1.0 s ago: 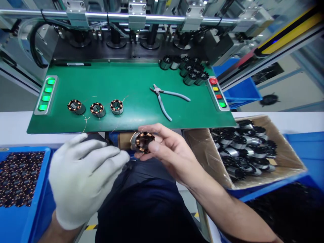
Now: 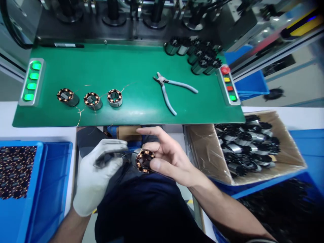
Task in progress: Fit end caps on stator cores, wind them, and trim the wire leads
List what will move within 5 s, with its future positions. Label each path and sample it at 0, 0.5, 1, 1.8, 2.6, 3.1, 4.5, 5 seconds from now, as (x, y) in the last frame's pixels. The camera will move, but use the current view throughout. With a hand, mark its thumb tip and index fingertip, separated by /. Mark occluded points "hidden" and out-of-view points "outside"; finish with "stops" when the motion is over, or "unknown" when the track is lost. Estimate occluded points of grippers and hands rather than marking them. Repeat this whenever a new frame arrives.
copper-wound stator: (143, 161) (143, 164) (133, 156) (125, 155) (129, 157) (137, 152) (132, 168) (135, 171)
left hand: (123, 152)/(124, 151) (121, 152)/(119, 156) (138, 163)/(119, 127) (126, 155)/(117, 141) (129, 151)/(124, 143) (129, 140)/(138, 160) (139, 169)/(140, 155) (137, 169)/(139, 156)
right hand: (148, 169)/(137, 133) (146, 168)/(133, 135) (130, 163)/(126, 130) (132, 162)/(135, 160) (122, 155)/(126, 149) (144, 156)/(147, 160) (147, 179)/(181, 181) (144, 185)/(168, 180)

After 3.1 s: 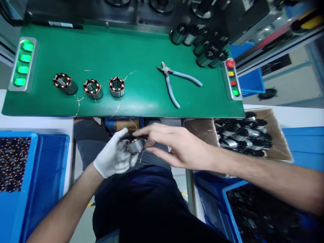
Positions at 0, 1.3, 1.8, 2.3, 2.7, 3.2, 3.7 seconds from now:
copper-wound stator: (135, 146) (134, 162) (138, 165) (142, 168) (120, 159) (101, 158) (106, 161)
blue-handled wire cutters: (173, 78) (173, 78) (173, 78) (173, 78) (173, 78) (178, 149) (132, 159)
left hand: (130, 132)/(138, 153) (140, 162)/(142, 147) (138, 162)/(141, 149) (140, 161)/(145, 151) (122, 159)/(122, 164) (111, 155)/(103, 160) (118, 156)/(109, 158)
right hand: (146, 149)/(150, 152) (151, 170)/(187, 172) (148, 176)/(173, 171) (152, 168)/(173, 170) (170, 103)/(178, 70) (171, 152)/(151, 134) (141, 170)/(116, 149)

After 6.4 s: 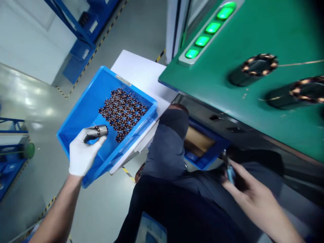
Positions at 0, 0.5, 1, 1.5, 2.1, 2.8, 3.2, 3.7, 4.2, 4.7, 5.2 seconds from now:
copper-wound stator: (99, 132) (110, 137) hidden hidden hidden hidden hidden hidden hidden hidden hidden
copper-wound stator: (254, 69) (254, 69) (254, 69) (258, 117) (252, 176) (244, 179) (241, 183) (248, 161) (270, 171) (264, 167) (110, 120)
blue-handled wire cutters: (229, 170) (221, 169) (221, 172) (243, 193) (314, 226) (305, 227) (315, 235) (283, 211) (307, 216) (299, 209) (229, 168)
left hand: (104, 136)/(100, 134) (116, 138)/(114, 136) (188, 116)/(184, 81) (280, 120)/(269, 124) (287, 187)/(264, 180) (277, 194)/(256, 185) (264, 198)/(255, 190) (264, 170)/(259, 168) (292, 181)/(275, 172) (284, 174)/(271, 165) (116, 126)/(111, 121)
right hand: (219, 177)/(220, 161) (212, 174)/(214, 160) (213, 168)/(205, 151) (230, 205)/(224, 172) (270, 224)/(292, 187) (271, 228)/(279, 185) (276, 233)/(291, 193) (256, 206)/(275, 174) (254, 196)/outside (250, 193)/(313, 182) (219, 169)/(249, 152)

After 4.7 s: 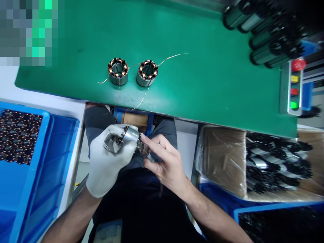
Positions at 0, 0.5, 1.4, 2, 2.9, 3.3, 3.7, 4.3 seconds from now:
copper-wound stator: (129, 137) outside hidden hidden hidden hidden hidden hidden
copper-wound stator: (118, 71) (118, 71) (118, 71) (125, 129) (127, 157) (119, 152) (123, 141) (135, 141)
blue-handled wire cutters: (148, 153) (146, 139) (133, 139) (160, 156) (158, 164) (150, 159) (145, 158) (151, 154)
left hand: (134, 137)/(130, 134) outside (13, 146)/outside (138, 132)/(127, 137) (145, 155)/(128, 159) (135, 152)/(122, 155) (129, 142)/(127, 139) (140, 142)/(136, 142)
right hand: (142, 155)/(140, 134) (142, 143)/(151, 122) (135, 145)/(133, 138) (160, 165)/(147, 155) (158, 175)/(141, 152) (151, 167)/(132, 149) (144, 160)/(139, 138) (146, 155)/(150, 136)

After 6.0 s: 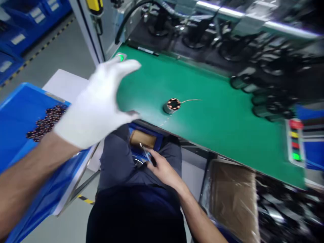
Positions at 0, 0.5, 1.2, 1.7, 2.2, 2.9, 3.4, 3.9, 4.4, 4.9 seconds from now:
copper-wound stator: (172, 106) (171, 127) (154, 150) (154, 155) (144, 147) (156, 143) (155, 145) (83, 149) (27, 152) hidden
blue-handled wire cutters: (148, 155) (176, 168) (180, 164) (180, 167) (167, 159) (170, 157) (167, 155) (154, 155) (146, 159) (150, 166)
right hand: (148, 163)/(143, 150) (172, 174)/(164, 159) (172, 174)/(165, 149) (174, 177)/(166, 154) (162, 168)/(154, 149) (159, 161)/(167, 142) (160, 159)/(164, 141) (153, 161)/(153, 147) (144, 164)/(143, 152) (147, 171)/(143, 150)

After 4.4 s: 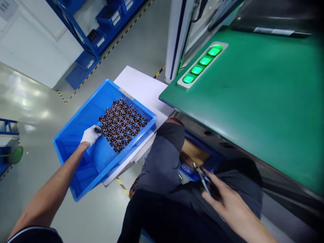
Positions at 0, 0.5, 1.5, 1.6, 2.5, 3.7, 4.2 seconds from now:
blue-handled wire cutters: (205, 181) (217, 198) (289, 41) (289, 41) hidden hidden hidden
left hand: (105, 130)/(101, 131) (108, 157)/(107, 152) outside outside unknown
right hand: (200, 187)/(198, 169) (212, 203)/(206, 171) unknown

